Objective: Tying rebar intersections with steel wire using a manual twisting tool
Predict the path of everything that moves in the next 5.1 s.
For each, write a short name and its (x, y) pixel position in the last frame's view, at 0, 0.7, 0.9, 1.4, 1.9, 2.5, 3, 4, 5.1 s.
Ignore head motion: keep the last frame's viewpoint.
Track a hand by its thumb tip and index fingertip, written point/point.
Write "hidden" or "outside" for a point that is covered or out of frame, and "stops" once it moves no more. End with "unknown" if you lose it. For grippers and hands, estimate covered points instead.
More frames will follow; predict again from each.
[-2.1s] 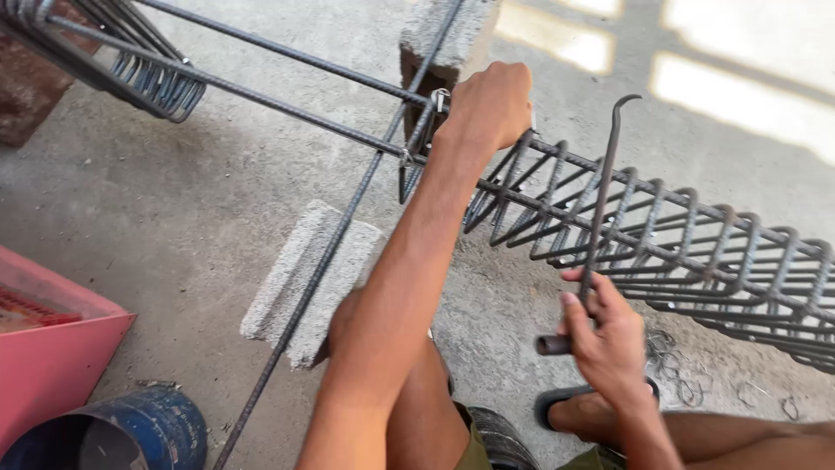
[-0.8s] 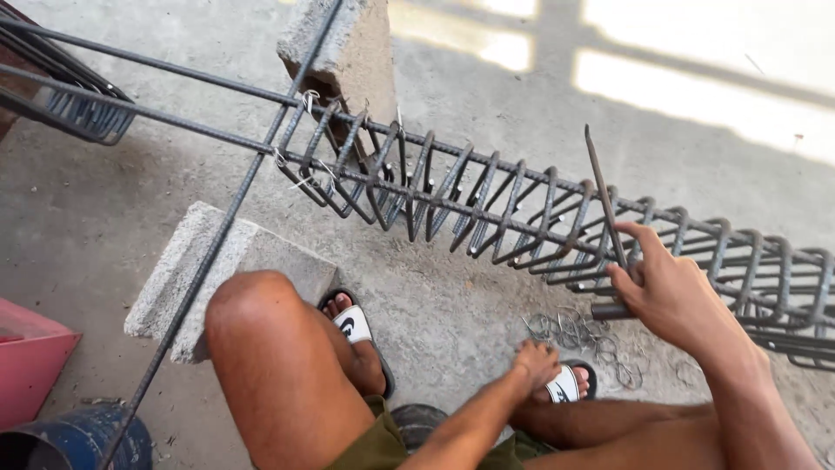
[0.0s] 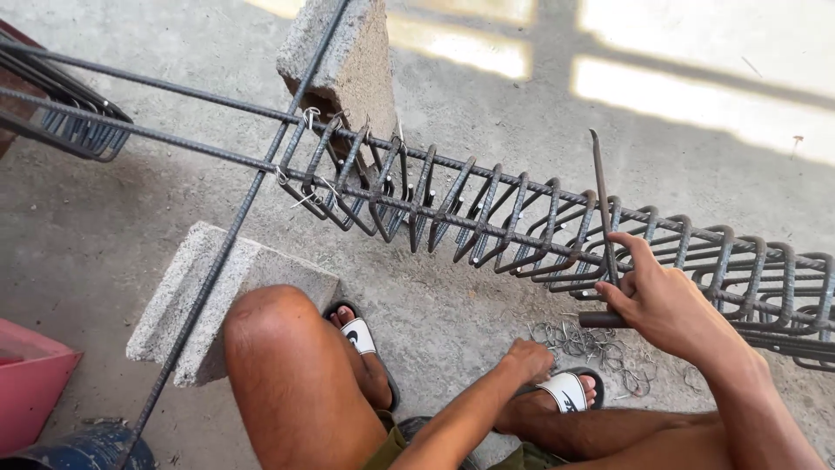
T-handled steel hook twisting tool: (607, 227) (597, 220) (594, 206) stops
piece of steel tie wire: hidden (522, 381) (524, 344) (530, 226) (546, 195) (522, 213) (518, 201) hidden (505, 204)
left hand: (545, 381)/(537, 372) (546, 406)/(525, 393) (563, 310)/(541, 325) (539, 176)/(537, 220) (541, 179)/(529, 216) (542, 200)/(522, 234) (534, 187)/(522, 216) (495, 199)/(489, 231) (514, 174)/(487, 212)
right hand: (605, 288)/(615, 240) (593, 277)/(602, 232) (606, 255)/(605, 230) (533, 228)/(538, 233) (532, 210)/(523, 208) (528, 229)/(522, 231) (526, 231)/(539, 235) (540, 212)/(542, 177) (504, 222)/(503, 243)

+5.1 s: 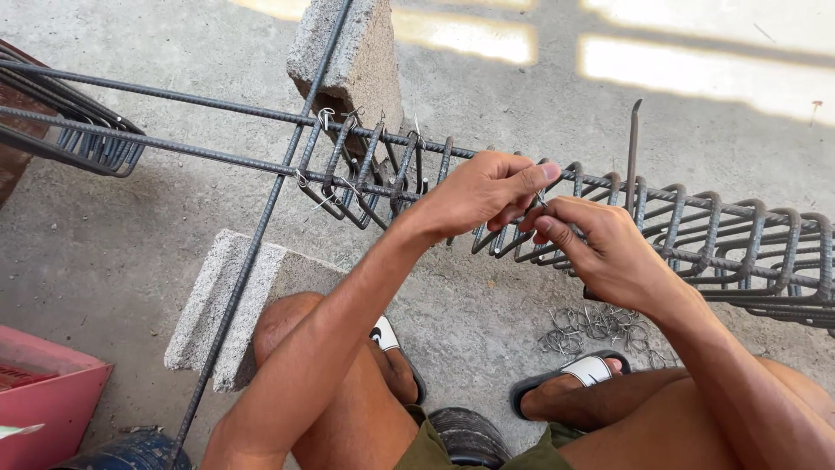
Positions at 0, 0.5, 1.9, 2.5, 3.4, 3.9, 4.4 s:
piece of steel tie wire: (541, 200) (542, 215) (534, 181) (540, 181) (545, 178) (548, 200) (529, 226)
left hand: (552, 169)/(524, 209) (555, 189)/(533, 230) (510, 151)/(507, 195) (524, 155)/(509, 204) (540, 164)/(538, 180) (541, 194)/(541, 199) (524, 218)/(527, 227)
right hand: (541, 218)/(540, 240) (548, 210)/(552, 265) (546, 199)/(561, 195) (562, 186)/(561, 208) (584, 193)/(568, 195) (573, 222)/(554, 215) (569, 244)/(551, 240)

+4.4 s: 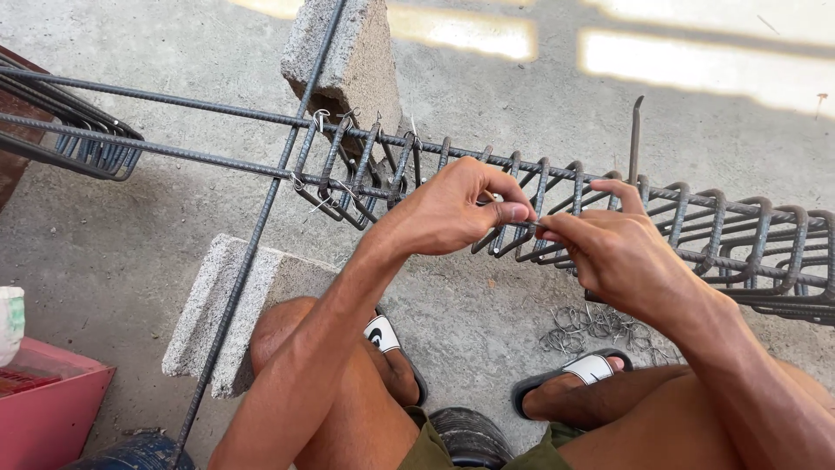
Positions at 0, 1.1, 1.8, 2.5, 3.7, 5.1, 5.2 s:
piece of steel tie wire: (528, 223) (539, 174) (535, 193) (530, 190) (522, 192) (526, 188) (528, 183)
left hand: (523, 215)/(526, 225) (531, 170)/(523, 181) (516, 180)/(522, 182) (513, 174)/(519, 188) (503, 179)/(506, 185) (518, 175)/(525, 188) (516, 171)/(526, 186)
right hand: (569, 241)/(550, 237) (553, 165)/(575, 182) (571, 218)/(559, 219) (556, 209)/(554, 218) (546, 205)/(546, 218) (547, 185)/(566, 194) (550, 180)/(566, 192)

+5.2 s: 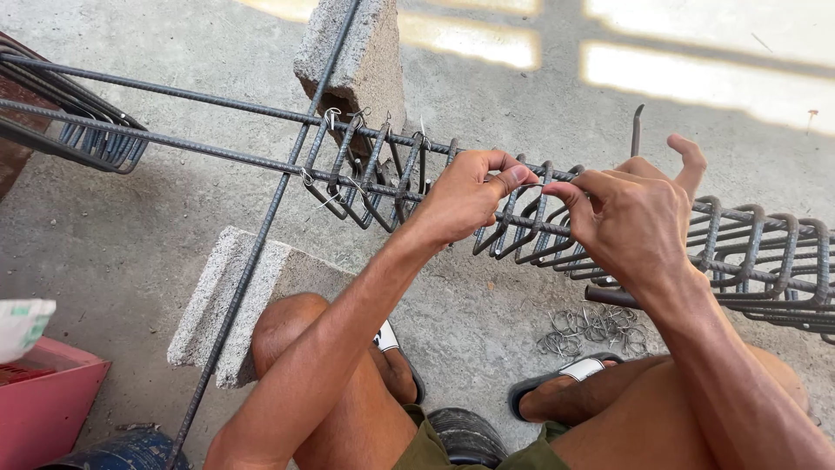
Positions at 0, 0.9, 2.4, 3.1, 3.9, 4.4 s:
piece of steel tie wire: (534, 184) (498, 159) (438, 164) (427, 198) (420, 222) (425, 216)
left hand: (522, 172)/(531, 186) (480, 112)/(489, 111) (398, 93)/(421, 130) (387, 123)/(376, 136) (406, 169)/(414, 171) (406, 164)/(415, 162)
right hand: (555, 181)/(570, 193) (529, 196)/(521, 200) (471, 204)/(458, 217) (454, 288)/(442, 314) (428, 226)/(412, 243) (426, 227)/(412, 240)

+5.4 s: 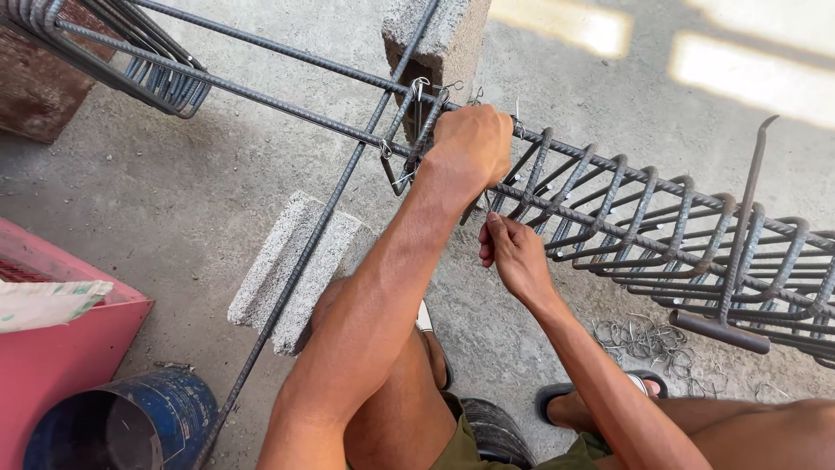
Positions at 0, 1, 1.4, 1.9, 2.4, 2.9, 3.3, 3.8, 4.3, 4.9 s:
T-handled steel hook twisting tool: (742, 225) (742, 225) (742, 225) (742, 225) (742, 225) (739, 222) (732, 231) (632, 336) (566, 306) (564, 299)
left hand: (484, 147)/(486, 149) (481, 171)/(485, 160) (482, 188)/(490, 178) (500, 198)/(481, 169) (499, 178)/(481, 174) (494, 178)/(475, 157) (476, 175)/(472, 168) (475, 179)/(483, 173) (491, 184)/(490, 164) (505, 190)/(485, 179)
right hand: (492, 215)/(478, 246) (496, 211)/(480, 236) (500, 194)/(485, 231) (527, 184)/(519, 218) (740, 205)/(753, 218) (695, 283)/(761, 245) (713, 279)/(761, 236) (661, 404)/(653, 321) (594, 385)/(599, 308) (593, 364)/(589, 289)

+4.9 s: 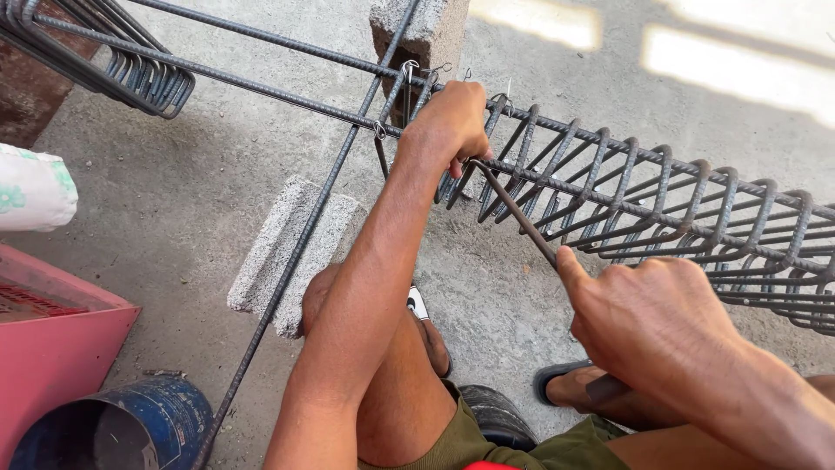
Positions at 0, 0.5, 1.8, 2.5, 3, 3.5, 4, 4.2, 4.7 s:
T-handled steel hook twisting tool: (551, 256) (544, 242) (529, 278) (527, 279) (531, 278) (530, 273) (550, 261) (551, 260) (531, 269)
piece of steel tie wire: (470, 161) hidden (474, 159) (478, 159) (482, 156) (482, 155) (486, 158) stops
left hand: (491, 160)/(471, 151) (491, 160)/(471, 140) (489, 159)/(473, 156) (487, 151)/(473, 151) (487, 146)/(473, 144) (486, 141)/(472, 141) (490, 150)/(471, 148) (494, 156)/(479, 154) (474, 144)/(475, 147)
right hand: (581, 312)/(574, 244) (591, 294)/(604, 272) (538, 408)/(540, 289) (550, 409)/(536, 305) (607, 385)/(535, 304) (627, 358)/(539, 306) (672, 327)/(564, 282) (662, 344)/(563, 283) (598, 375)/(542, 309)

